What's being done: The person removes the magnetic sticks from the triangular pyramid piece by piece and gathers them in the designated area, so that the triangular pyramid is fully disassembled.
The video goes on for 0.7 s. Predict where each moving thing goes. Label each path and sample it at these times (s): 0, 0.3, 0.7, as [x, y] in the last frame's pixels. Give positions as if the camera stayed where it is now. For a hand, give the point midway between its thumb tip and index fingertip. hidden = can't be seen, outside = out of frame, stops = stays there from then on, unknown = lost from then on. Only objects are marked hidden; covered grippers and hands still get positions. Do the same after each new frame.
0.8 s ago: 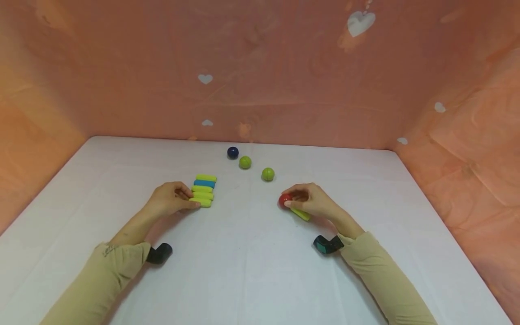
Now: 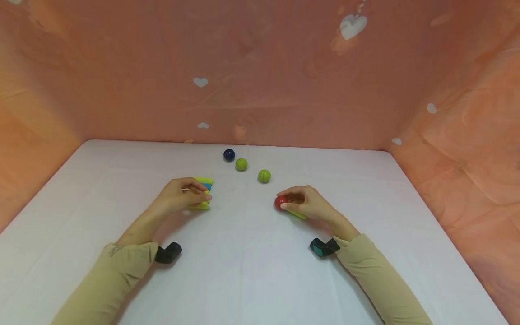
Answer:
yellow-green magnetic stick: [297, 213] [291, 214] [281, 213]
red magnetic ball: [280, 203] [275, 204] [265, 204]
left hand: [204, 195] [220, 197] [242, 201]
right hand: [277, 202] [272, 203] [261, 201]

